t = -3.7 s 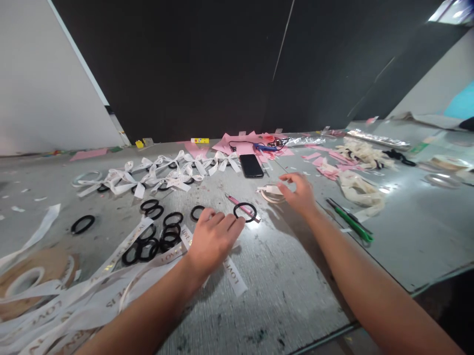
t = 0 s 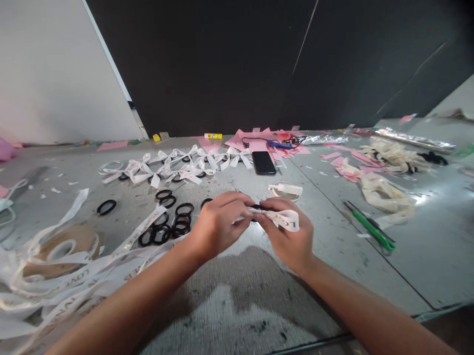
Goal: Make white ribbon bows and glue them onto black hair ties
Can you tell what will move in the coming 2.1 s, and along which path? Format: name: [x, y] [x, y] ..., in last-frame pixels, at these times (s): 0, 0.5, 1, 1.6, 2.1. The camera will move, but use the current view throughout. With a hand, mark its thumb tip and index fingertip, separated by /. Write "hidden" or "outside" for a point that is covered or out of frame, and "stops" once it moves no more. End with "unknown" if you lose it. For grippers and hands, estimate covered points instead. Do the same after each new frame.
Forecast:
white ribbon bow: [264, 213] [260, 209] [261, 210] [259, 209] [250, 194]
left hand: [250, 213]/[251, 221] [255, 213]/[245, 214] [256, 214]/[243, 197] [255, 216]/[246, 198] [244, 213]/[238, 197]
right hand: [257, 213]/[259, 207] [257, 210]/[257, 202] [259, 210]/[258, 206] [258, 210]/[258, 209] [254, 191]/[255, 191]

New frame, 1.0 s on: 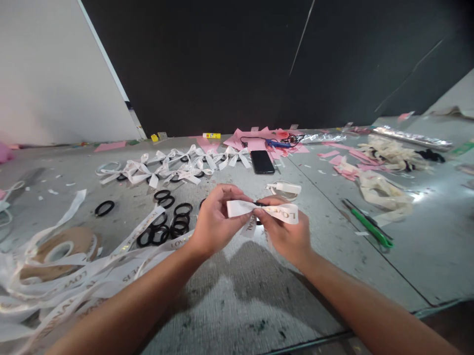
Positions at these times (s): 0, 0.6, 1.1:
black hair tie: [258, 211] [257, 214] [254, 203]
white ribbon bow: [258, 209] [257, 207] [254, 194]
left hand: [254, 213]/[240, 197] [253, 216]/[244, 197] [242, 213]/[236, 196]
right hand: [257, 209]/[256, 205] [256, 210]/[256, 208] [252, 190]/[253, 190]

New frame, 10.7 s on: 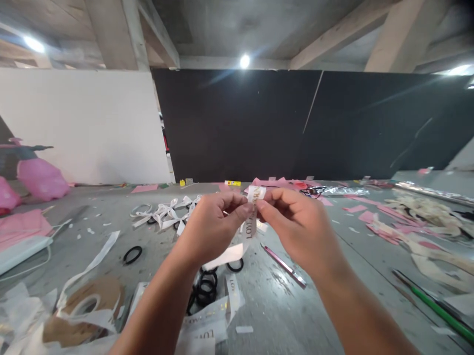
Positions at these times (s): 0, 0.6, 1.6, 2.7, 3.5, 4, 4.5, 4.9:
white printed ribbon strip: [253, 205] [254, 206] [256, 208] [256, 212] [262, 204] [310, 222] [291, 218] [265, 227]
left hand: [256, 205]/[257, 219] [248, 203]/[244, 217] [255, 205]/[246, 216] [255, 194]/[251, 208] [239, 194]/[216, 162] [244, 201]/[249, 191] [296, 235]/[293, 254] [283, 212]/[278, 242]
right hand: [257, 202]/[256, 209] [252, 207]/[251, 216] [260, 198]/[260, 210] [259, 206]/[261, 222] [290, 199]/[286, 211] [322, 200]/[326, 220] [307, 190]/[293, 198] [286, 216]/[265, 201]

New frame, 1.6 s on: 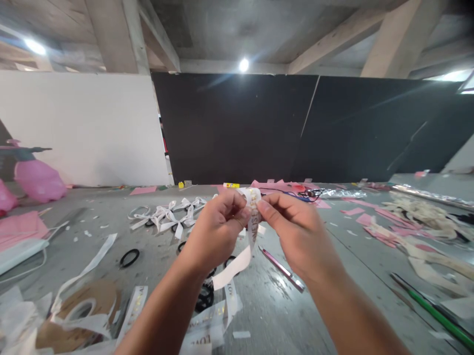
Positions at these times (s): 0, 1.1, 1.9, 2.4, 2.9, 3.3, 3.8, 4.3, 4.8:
white printed ribbon strip: [253, 212] [252, 216] [259, 209] [306, 227] [287, 223] [261, 231] [262, 230] [252, 230] [267, 232]
left hand: [252, 209]/[242, 220] [251, 199]/[248, 213] [236, 198]/[213, 166] [242, 205]/[246, 195] [292, 240]/[289, 259] [279, 217]/[274, 246] [273, 224]/[270, 246] [269, 214]/[266, 231] [268, 217]/[267, 233]
right hand: [257, 202]/[256, 214] [255, 211]/[257, 227] [286, 204]/[283, 216] [317, 205]/[321, 225] [303, 195]/[289, 203] [282, 221]/[261, 205] [275, 211]/[260, 204] [261, 217]/[249, 210] [290, 194]/[270, 191]

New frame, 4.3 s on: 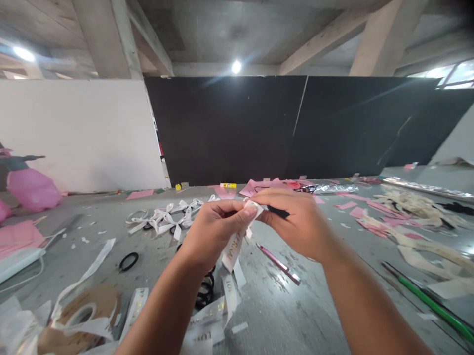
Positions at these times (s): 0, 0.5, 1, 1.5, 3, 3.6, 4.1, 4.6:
white printed ribbon strip: [244, 225] [259, 226] [262, 218] [266, 212] [248, 210] [255, 212] [246, 208] [242, 206]
left hand: [259, 208]/[258, 225] [258, 212]/[259, 227] [255, 209]/[253, 222] [266, 219]/[271, 222] [252, 201]/[251, 216] [260, 217]/[265, 222] [248, 202]/[257, 199] [243, 195]/[251, 191]
right hand: [252, 212]/[241, 206] [280, 189]/[260, 187] [274, 197]/[263, 177] [271, 195]/[260, 191] [261, 209]/[260, 214] [270, 195]/[257, 196] [255, 201]/[240, 200] [251, 200]/[238, 206]

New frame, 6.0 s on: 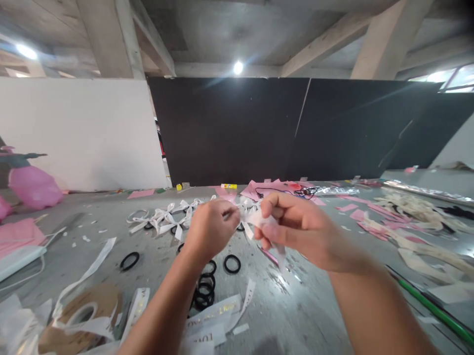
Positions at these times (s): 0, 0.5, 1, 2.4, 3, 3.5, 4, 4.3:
white printed ribbon strip: [267, 227] [261, 229] [258, 224] [248, 206] [252, 209] stops
left hand: [238, 215]/[239, 226] [269, 248]/[264, 251] [258, 233]/[251, 241] [245, 208]/[245, 215] [252, 211]/[250, 215] [241, 210]/[245, 216] [248, 212]/[250, 219] [250, 211]/[252, 212]
right hand: [263, 223]/[262, 215] [262, 218]/[249, 201] [256, 220]/[248, 216] [253, 209]/[254, 212] [255, 204]/[254, 206] [246, 215]/[249, 213] [255, 210]/[258, 200] [254, 205]/[255, 196]

